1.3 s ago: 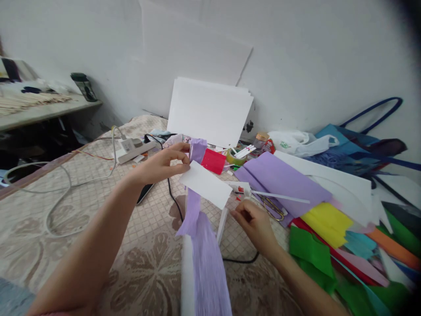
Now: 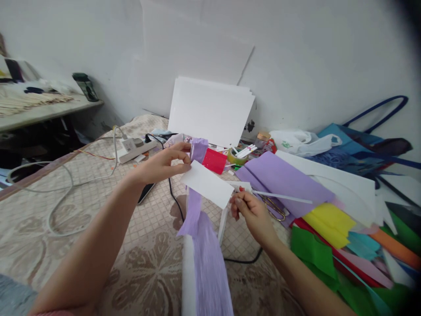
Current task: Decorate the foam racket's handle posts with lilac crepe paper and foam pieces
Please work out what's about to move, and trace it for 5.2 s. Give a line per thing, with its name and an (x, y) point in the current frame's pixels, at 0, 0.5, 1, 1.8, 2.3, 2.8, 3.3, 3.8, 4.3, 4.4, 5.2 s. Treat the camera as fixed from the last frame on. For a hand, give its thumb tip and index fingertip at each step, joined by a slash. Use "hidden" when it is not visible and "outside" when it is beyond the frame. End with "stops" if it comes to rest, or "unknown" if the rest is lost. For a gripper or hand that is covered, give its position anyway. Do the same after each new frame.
left hand: (191, 167)/(186, 173) (192, 168)/(187, 173) (193, 165)/(187, 173) (196, 163)/(191, 172) (194, 163)/(188, 169) (192, 159)/(186, 163) (194, 163)/(191, 160) (198, 160)/(199, 146) (198, 158)/(202, 148) stops
right hand: (234, 197)/(232, 205) (238, 187)/(233, 196) (212, 201)/(209, 172) (215, 199)/(203, 181) (219, 202)/(205, 185) (214, 191)/(202, 175) (216, 196)/(204, 178) (214, 196)/(203, 178) (218, 194)/(207, 175) (217, 195)/(206, 177) (221, 197)/(209, 180)

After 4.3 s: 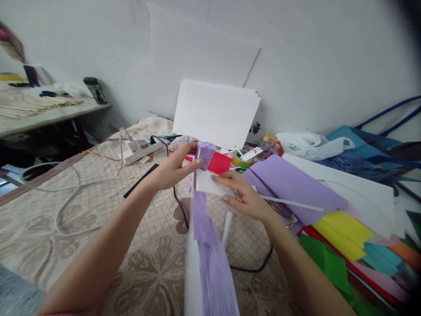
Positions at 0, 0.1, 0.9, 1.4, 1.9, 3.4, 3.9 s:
white rectangular foam piece: (216, 183) (215, 185) (219, 188) (232, 183) (218, 188) (221, 196) (229, 201)
left hand: (203, 161)/(207, 150) (204, 161)/(207, 151) (202, 160)/(207, 151) (204, 177)/(206, 147) (201, 169)/(208, 148) (196, 167)/(203, 151) (195, 167)/(201, 154)
right hand: (223, 199)/(212, 179) (222, 199)/(211, 180) (226, 201)/(213, 184) (240, 197)/(229, 175) (227, 203)/(216, 183) (230, 201)/(214, 200) (240, 212)/(220, 203)

